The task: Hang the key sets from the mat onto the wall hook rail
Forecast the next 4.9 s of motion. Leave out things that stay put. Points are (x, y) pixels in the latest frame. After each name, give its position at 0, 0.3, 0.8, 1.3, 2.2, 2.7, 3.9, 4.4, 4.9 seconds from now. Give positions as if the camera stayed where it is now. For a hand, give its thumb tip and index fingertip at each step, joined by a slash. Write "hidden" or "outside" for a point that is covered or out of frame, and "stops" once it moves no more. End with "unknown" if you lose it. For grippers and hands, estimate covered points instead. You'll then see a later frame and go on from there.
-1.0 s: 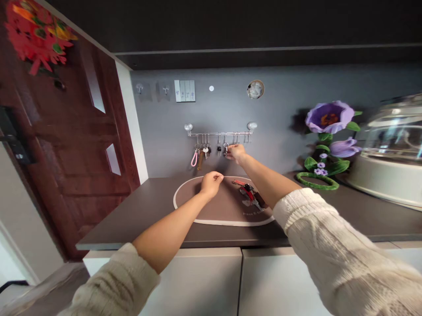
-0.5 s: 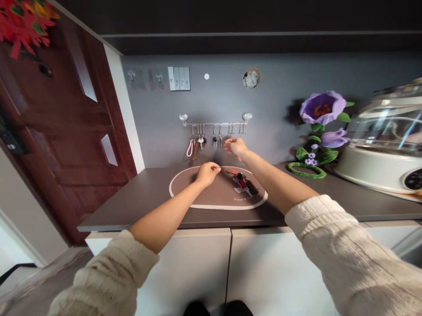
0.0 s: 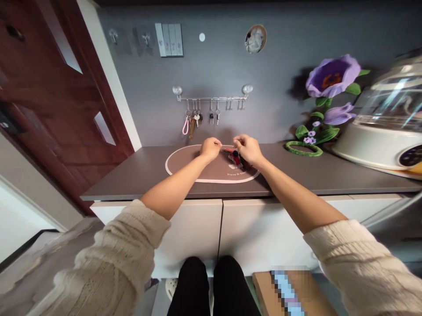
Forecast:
key set with red fob: (236, 159) (236, 159) (235, 159) (227, 156) (226, 149) (226, 148) (229, 117) (226, 116) (226, 120)
left hand: (220, 145)/(222, 145) (229, 151)/(227, 153) (228, 154)/(227, 157) (222, 144)/(222, 145) (226, 137)/(225, 138) (228, 138)/(227, 139) (221, 139)/(222, 145) stops
right hand: (235, 141)/(233, 141) (236, 147)/(232, 146) (236, 147)/(232, 146) (234, 147)/(231, 147) (229, 143)/(228, 141) (231, 141)/(229, 143) (233, 111)/(232, 109) (231, 109)/(229, 109) (231, 113)/(230, 113)

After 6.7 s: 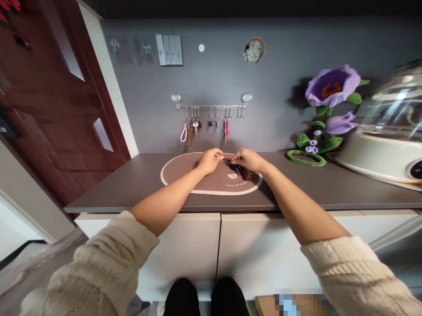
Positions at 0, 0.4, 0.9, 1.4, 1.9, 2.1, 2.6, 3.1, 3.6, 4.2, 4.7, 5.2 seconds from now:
black keys with brown leather fob: (242, 171) (240, 171) (234, 164) (230, 157) (227, 154) (226, 153) (227, 150) (232, 135) (235, 124) (234, 127) (232, 130) (230, 130)
left hand: (222, 157)/(224, 155) (222, 157)/(224, 155) (222, 153)/(225, 154) (227, 148)/(227, 150) (225, 146)/(224, 149) (225, 144)/(223, 148) (224, 140)/(224, 144) (219, 142)/(221, 147) (218, 145)/(221, 150) (218, 144)/(221, 150) (219, 145)/(221, 150) (221, 148)/(223, 150)
right hand: (233, 163)/(231, 164) (232, 161)/(230, 164) (232, 155)/(231, 158) (232, 144)/(233, 148) (229, 148)/(229, 149) (229, 147)/(228, 149) (231, 143)/(229, 145) (236, 124)/(237, 127) (237, 118)/(237, 115) (236, 123)/(235, 120) (234, 124)/(234, 123) (240, 128)/(240, 125)

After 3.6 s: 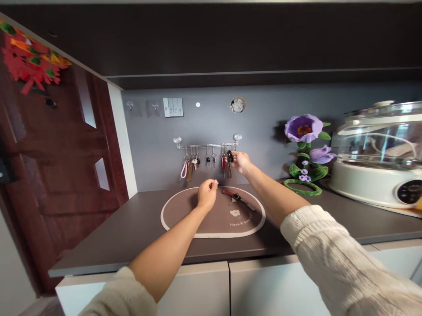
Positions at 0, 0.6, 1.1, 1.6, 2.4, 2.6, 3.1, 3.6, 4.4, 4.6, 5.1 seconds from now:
silver and black keys on ring: (237, 198) (237, 198) (237, 198) (237, 198) (236, 198) (236, 198) (231, 198) (231, 195) (229, 190) (230, 187) (235, 167)
left hand: (216, 181)/(219, 185) (216, 180)/(219, 185) (217, 181)/(219, 185) (219, 183)/(221, 186) (226, 191)/(226, 192) (226, 192)/(227, 192) (226, 192)/(228, 192) (229, 190)/(230, 190) (227, 185)/(226, 186) (227, 185)/(226, 184) (225, 186)/(226, 187)
right hand: (231, 155)/(230, 152) (230, 158)/(229, 156) (229, 159)/(229, 158) (234, 163)/(234, 160) (239, 197)/(233, 195) (238, 196)/(235, 195) (233, 193)/(232, 193) (230, 185)/(229, 181) (230, 186)/(230, 186) (232, 182)/(233, 183) (237, 160)/(239, 163)

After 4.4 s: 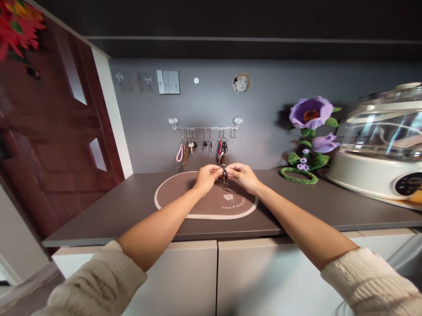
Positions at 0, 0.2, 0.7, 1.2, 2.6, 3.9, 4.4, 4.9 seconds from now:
silver and black keys on ring: (225, 174) (226, 171) (233, 151) (231, 148) stops
key with reddish-brown tag: (224, 177) (224, 177) (224, 177) (224, 177) (224, 177) (220, 175) (221, 176) (216, 175)
left hand: (224, 169)/(223, 170) (223, 169)/(222, 168) (221, 170)/(222, 172) (220, 171)/(221, 172) (218, 170)/(219, 170) (212, 173)/(213, 172) (211, 172)/(213, 172) (215, 169)/(215, 170)
right hand: (227, 170)/(227, 170) (229, 167)/(229, 168) (236, 145)/(237, 148) (235, 137)/(234, 137) (236, 147)/(236, 145) (221, 176)/(218, 175) (219, 173)/(220, 175) (217, 168)/(217, 169)

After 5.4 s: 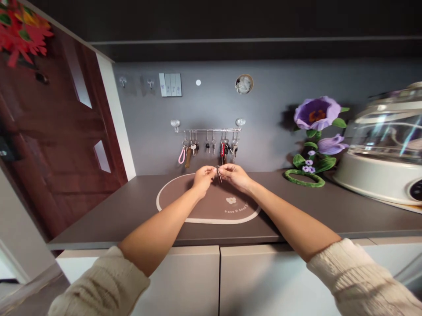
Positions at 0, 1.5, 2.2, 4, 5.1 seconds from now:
key set with red fob: (223, 151) (223, 151) (223, 151) (223, 151) (232, 142)
black keys with brown leather fob: (227, 151) (227, 151) (227, 151) (227, 151) (236, 142)
silver and black keys on ring: (234, 149) (234, 149) (234, 149) (234, 149) (240, 141)
key with reddish-brown tag: (218, 175) (241, 145) hidden (238, 149) (242, 140)
left hand: (218, 169)/(216, 170) (224, 172)/(222, 175) (222, 172)/(220, 172) (194, 154)/(183, 147) (198, 140)/(191, 141)
right hand: (220, 170)/(220, 170) (240, 140)/(242, 139) unknown

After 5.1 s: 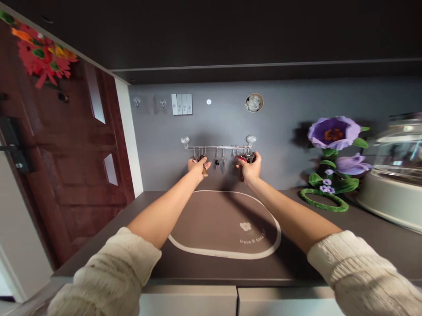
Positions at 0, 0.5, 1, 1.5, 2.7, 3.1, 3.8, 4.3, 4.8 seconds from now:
key bunch with pink loop and brown strap: (200, 163) (201, 162) (201, 163) (200, 160) (193, 158) (188, 157) (188, 161) (191, 171) (205, 207)
key set with red fob: (242, 160) (238, 149) (233, 157) (236, 157) (235, 170) (234, 178) (233, 181) (232, 183) (238, 196)
black keys with brown leather fob: (246, 160) (242, 153) (237, 160) (240, 161) (241, 177) (242, 184) (241, 188) (240, 188) (243, 210)
silver and black keys on ring: (250, 159) (244, 147) (238, 153) (240, 152) (238, 166) (238, 173) (237, 177) (236, 179) (241, 206)
left hand: (207, 157)/(200, 158) (205, 157)/(202, 154) (203, 157)/(201, 154) (203, 152)/(199, 149) (197, 151)/(194, 147) (187, 150)/(186, 147) (193, 157)/(193, 154) (197, 170)/(196, 168) (211, 204)/(209, 185)
right hand: (239, 158)/(255, 150) (234, 150)/(246, 137) (229, 158)/(237, 144) (233, 159)/(241, 146) (232, 173)/(236, 159) (233, 180)/(236, 167) (232, 184)/(236, 170) (231, 185)/(235, 172) (230, 201)/(233, 183)

